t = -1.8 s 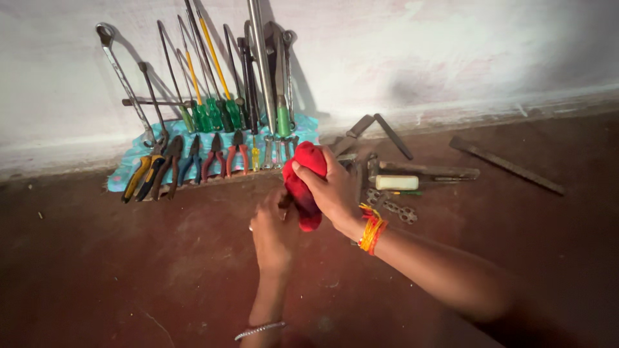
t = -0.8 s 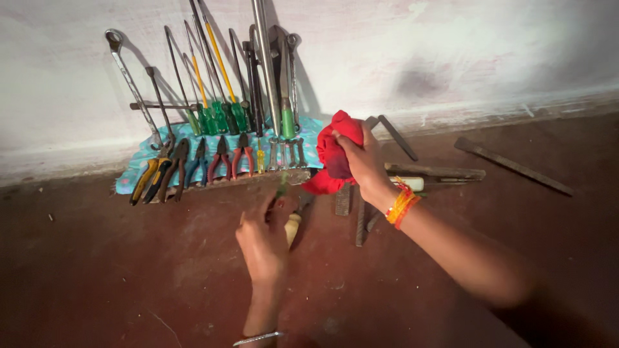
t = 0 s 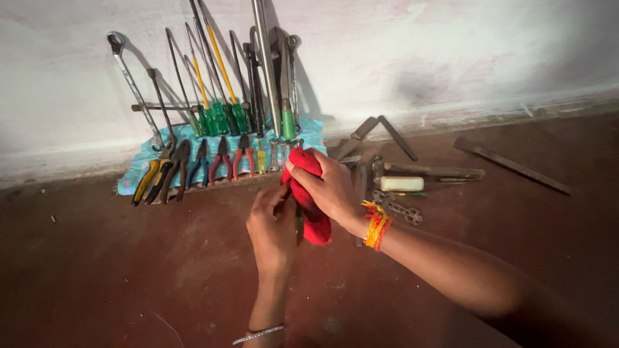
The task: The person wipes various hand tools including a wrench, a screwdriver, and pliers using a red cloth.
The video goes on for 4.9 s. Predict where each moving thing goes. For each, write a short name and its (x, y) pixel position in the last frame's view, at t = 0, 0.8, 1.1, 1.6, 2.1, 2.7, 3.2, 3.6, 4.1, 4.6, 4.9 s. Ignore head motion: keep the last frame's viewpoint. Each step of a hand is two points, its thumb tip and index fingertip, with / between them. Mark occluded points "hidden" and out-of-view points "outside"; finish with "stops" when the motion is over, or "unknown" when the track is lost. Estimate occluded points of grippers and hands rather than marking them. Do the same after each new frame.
red cloth: (308, 193) (277, 191) (275, 192) (287, 212) (299, 206) (301, 184) (290, 212) (305, 219) (296, 201) (299, 203) (303, 198)
small green tester screwdriver: (287, 193) (262, 171) (245, 188) (237, 188) (246, 183) (214, 198) (247, 190) (256, 182) (235, 196) (284, 203) (288, 202)
left hand: (289, 197)/(286, 183) (267, 198)/(265, 187) (248, 199)/(253, 194) (241, 192)/(249, 178) (266, 191)/(263, 177) (215, 196)/(215, 203) (263, 205)/(266, 193) (265, 193)/(269, 176) (228, 200)/(235, 195) (288, 204)/(282, 190) (292, 205)/(286, 195)
right hand: (292, 165)/(298, 164) (270, 188)/(271, 160) (285, 218)/(264, 179) (273, 197)/(268, 174) (289, 179)/(296, 165) (301, 180)/(297, 147) (282, 214)/(273, 177) (284, 190)/(278, 174) (297, 169)/(296, 163) (285, 180)/(288, 174) (294, 170)/(295, 171)

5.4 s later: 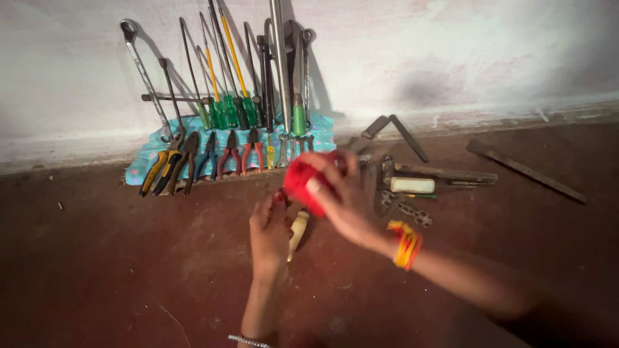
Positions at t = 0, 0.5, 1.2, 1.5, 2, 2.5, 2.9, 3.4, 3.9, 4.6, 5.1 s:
red cloth: (308, 181) (329, 158) (346, 149) (305, 172) (307, 203) (314, 197) (303, 182) (311, 171) (323, 201) (299, 188) (318, 208)
small green tester screwdriver: (285, 198) (303, 182) (294, 182) (290, 191) (288, 189) (295, 209) (281, 173) (273, 169) (265, 170) (267, 170) (277, 167)
left hand: (279, 199)/(287, 195) (294, 199)/(301, 186) (289, 200)/(283, 185) (287, 195)/(286, 184) (288, 196)/(284, 186) (295, 207)/(295, 187) (276, 170)/(282, 170) (259, 172)/(263, 168) (251, 175)/(254, 166) (254, 169)/(258, 160) (263, 164)/(251, 142)
right hand: (314, 185)/(309, 161) (337, 130)/(332, 121) (345, 122)/(347, 113) (317, 187)/(291, 169) (305, 183)/(294, 174) (305, 181)/(300, 171) (307, 207)/(302, 171) (315, 188)/(311, 154) (325, 164)/(312, 165) (293, 200)/(289, 164) (305, 165)/(291, 179)

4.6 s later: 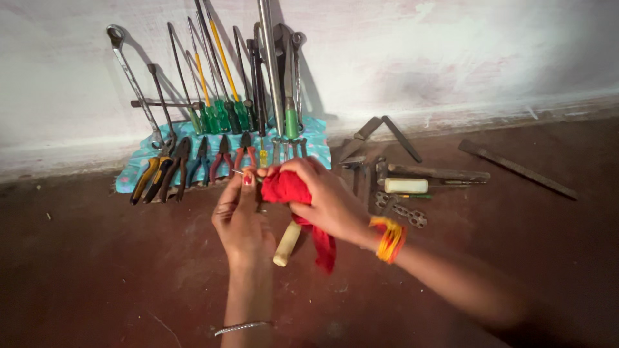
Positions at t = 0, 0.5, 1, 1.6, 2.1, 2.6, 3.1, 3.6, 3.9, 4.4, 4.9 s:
red cloth: (293, 196) (313, 216) (297, 205) (292, 193) (312, 194) (299, 181) (318, 202) (345, 205) (331, 188) (327, 189) (324, 184)
small green tester screwdriver: (261, 179) (271, 176) (251, 180) (271, 196) (292, 198) (270, 203) (289, 203) (289, 208) (304, 220) (293, 210) (299, 204)
left hand: (248, 178)/(251, 169) (257, 174)/(245, 152) (248, 181)/(236, 162) (283, 201)/(272, 174) (298, 197)/(289, 189) (281, 210)/(275, 192) (278, 213)/(274, 204) (287, 222)/(287, 210) (318, 215)/(318, 206) (304, 213)/(302, 199) (298, 223)/(290, 212)
right hand: (287, 208)/(282, 173) (299, 173)/(286, 188) (292, 208)/(298, 183) (293, 177)/(286, 157) (313, 154)/(320, 150) (302, 203)/(279, 181) (318, 190)/(304, 166) (343, 210)/(332, 184) (322, 185)/(335, 153) (338, 164)/(331, 163) (327, 152)/(326, 146)

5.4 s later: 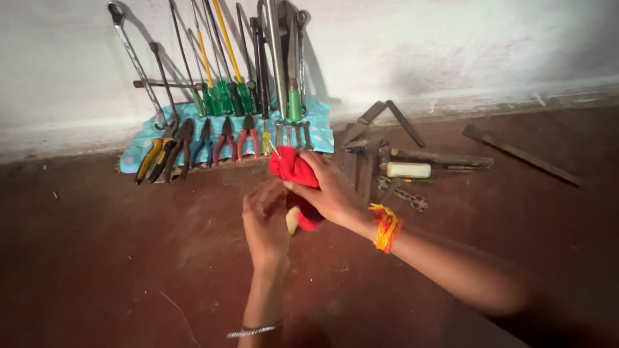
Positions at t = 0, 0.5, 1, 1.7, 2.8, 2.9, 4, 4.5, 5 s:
red cloth: (295, 179) (291, 191) (315, 205) (309, 223) (298, 210) (290, 208) (318, 167) (316, 183) (325, 205)
small green tester screwdriver: (285, 174) (261, 198) (279, 207) (267, 202) (248, 199) (239, 197) (280, 203) (287, 194) (277, 190)
left hand: (282, 193)/(284, 177) (246, 196)/(261, 192) (247, 207)/(254, 202) (252, 201)/(242, 181) (254, 199)/(249, 182) (250, 199)/(248, 189) (289, 204)/(277, 198) (287, 208)/(279, 194) (282, 199)/(278, 186)
right hand: (286, 185)/(292, 156) (304, 204)/(283, 181) (308, 198)/(304, 171) (300, 220)/(292, 186) (290, 207)/(302, 181) (289, 216)/(296, 183) (313, 142)/(320, 128) (320, 175)/(316, 154) (325, 211)/(311, 185)

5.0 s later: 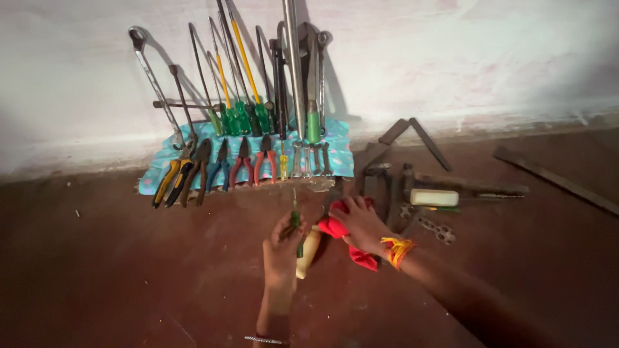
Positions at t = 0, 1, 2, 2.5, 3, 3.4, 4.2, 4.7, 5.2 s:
red cloth: (345, 232) (362, 248) (362, 248) (362, 248) (362, 248) (362, 248) (342, 243) (349, 245) (352, 242)
small green tester screwdriver: (296, 220) (282, 178) (286, 169) stops
grey-blue handled pliers: (375, 172) (375, 172) (375, 172) (375, 172) (375, 172) (375, 172) (375, 172) (375, 172) (381, 194)
blade tool with cream wooden handle: (316, 229) (316, 229) (316, 229) (316, 229) (316, 229) (316, 229) (301, 225) (300, 228) (308, 239)
left hand: (301, 229)/(297, 214) (288, 198)/(282, 166) (289, 189)/(284, 167) (291, 193)/(283, 164) (295, 204)/(278, 180) (376, 252)/(366, 214) (340, 257)/(338, 229) (347, 253)/(331, 215) (346, 252)/(333, 219)
right hand: (345, 239)/(331, 211) (290, 192)/(285, 177) (295, 191)/(290, 178) (296, 193)/(290, 176) (315, 210)/(309, 188) (373, 221)/(368, 199) (372, 223)/(369, 206) (375, 233)/(372, 214) (386, 214)/(374, 200)

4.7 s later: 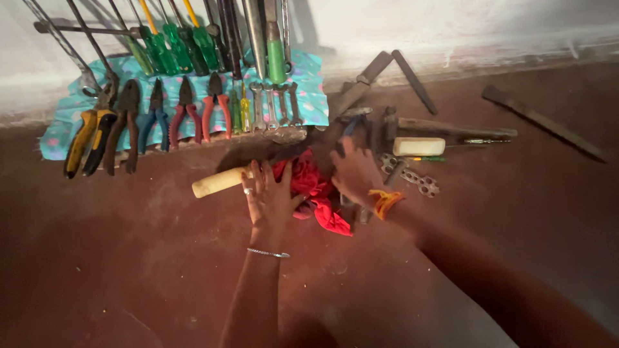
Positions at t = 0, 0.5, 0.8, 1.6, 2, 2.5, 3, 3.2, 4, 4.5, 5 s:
red cloth: (309, 189) (312, 186) (311, 188) (300, 196) (293, 199) (293, 189) (255, 177) (270, 179) (288, 167) (196, 192) (285, 135)
grey-blue handled pliers: (354, 129) (345, 131) (355, 135) (314, 141) (250, 170) (221, 177) (234, 178) (248, 173) (191, 167) (213, 167) (235, 168)
blade tool with cream wooden handle: (250, 172) (259, 184) (258, 184) (220, 217) stops
left hand: (307, 198)/(288, 158) (306, 196)/(291, 161) (306, 199)/(290, 165) (306, 180)/(295, 165) (248, 198)/(246, 187) (212, 209)/(206, 194) (232, 211)/(228, 189) (245, 205)/(238, 183) (183, 207)/(176, 188) (239, 206)/(202, 182) (230, 211)/(227, 196)
right hand: (337, 175)/(334, 154) (350, 154)/(336, 139) (357, 151)/(351, 139) (344, 148)/(340, 132) (288, 188)/(288, 160) (307, 182)/(300, 165) (268, 189)/(264, 156) (243, 187)/(250, 129) (296, 136)/(310, 135) (197, 221)/(176, 172) (284, 97)/(289, 68)

